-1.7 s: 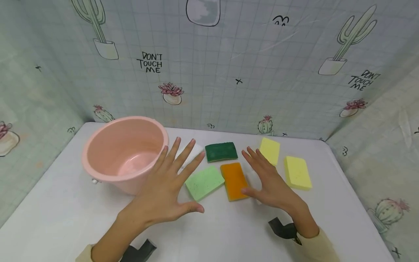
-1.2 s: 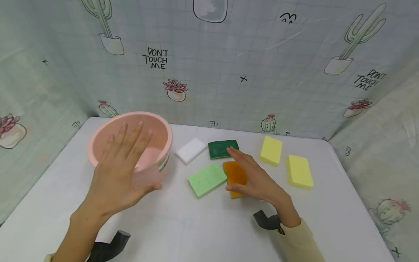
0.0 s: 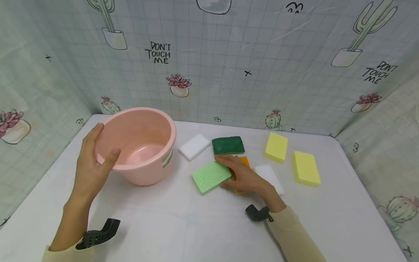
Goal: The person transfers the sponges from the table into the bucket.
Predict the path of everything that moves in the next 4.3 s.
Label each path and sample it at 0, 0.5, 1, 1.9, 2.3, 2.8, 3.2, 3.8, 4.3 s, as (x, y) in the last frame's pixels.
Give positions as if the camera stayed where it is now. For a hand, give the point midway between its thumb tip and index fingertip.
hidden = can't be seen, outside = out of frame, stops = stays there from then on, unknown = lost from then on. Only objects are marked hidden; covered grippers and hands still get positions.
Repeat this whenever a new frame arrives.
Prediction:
light green sponge: (211, 177) (213, 176) (215, 170) (199, 139) (174, 128) (147, 126) (135, 134) stops
right hand: (217, 173) (219, 174) (221, 170) (208, 140) (185, 129) (158, 127) (145, 133) stops

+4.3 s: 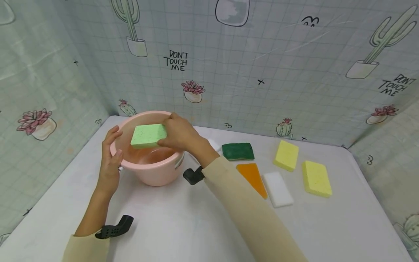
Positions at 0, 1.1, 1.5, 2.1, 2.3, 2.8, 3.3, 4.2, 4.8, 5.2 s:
light green sponge: (150, 135) (162, 152) stops
orange sponge: (253, 179) (253, 179) (253, 179) (253, 179) (252, 180) (246, 178) (241, 175) (236, 176) (234, 178) (234, 172)
right hand: (159, 137) (201, 135) (229, 149) (254, 166) (253, 168) (250, 171) (248, 175) (239, 179) (242, 181) (244, 178)

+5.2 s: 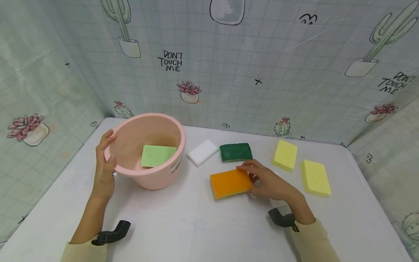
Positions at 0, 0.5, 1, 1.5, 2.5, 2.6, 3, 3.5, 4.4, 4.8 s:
orange sponge: (231, 183) (227, 167) (218, 151) (202, 133) (158, 136) (157, 136) (151, 140) (151, 145) (151, 148) (152, 150)
right hand: (242, 180) (239, 169) (232, 155) (216, 139) (170, 136) (167, 135) (162, 139) (159, 144) (159, 148) (158, 148)

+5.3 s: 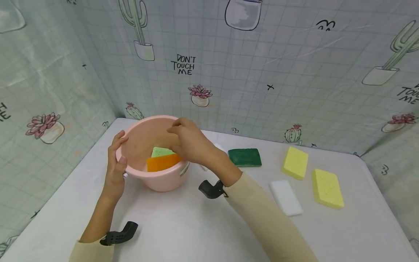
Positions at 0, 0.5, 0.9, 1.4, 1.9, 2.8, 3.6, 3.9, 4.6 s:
dark green sponge: (245, 157) (245, 157) (245, 157) (245, 157) (247, 159) (244, 161) (245, 161) (243, 157) (237, 145)
right hand: (167, 140) (189, 134) (208, 141) (239, 150) (251, 156) (249, 162) (250, 164) (249, 162) (243, 151)

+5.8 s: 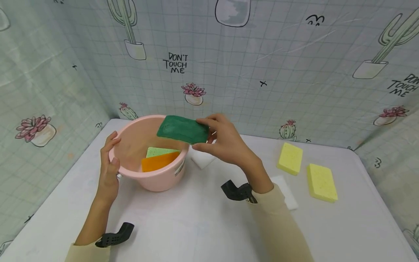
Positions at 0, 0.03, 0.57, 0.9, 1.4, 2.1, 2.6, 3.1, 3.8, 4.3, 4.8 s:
dark green sponge: (183, 130) (181, 130) (160, 139) (154, 143) (149, 151) (147, 165) stops
right hand: (194, 135) (192, 135) (170, 141) (162, 144) (156, 149) (151, 148) (157, 141) (179, 144) (226, 161) (256, 173) (276, 182)

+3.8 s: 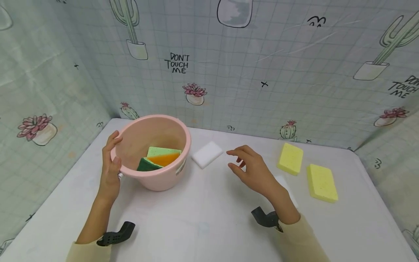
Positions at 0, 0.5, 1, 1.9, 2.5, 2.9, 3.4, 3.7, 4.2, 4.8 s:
white sponge: (286, 190) (286, 190) (286, 190) (271, 195) (257, 196) (251, 198) (247, 198) (247, 196) (242, 184) (222, 162)
right hand: (227, 161) (257, 174) (276, 183) (279, 190) (263, 193) (257, 199) (257, 201) (257, 200) (254, 191) (234, 168)

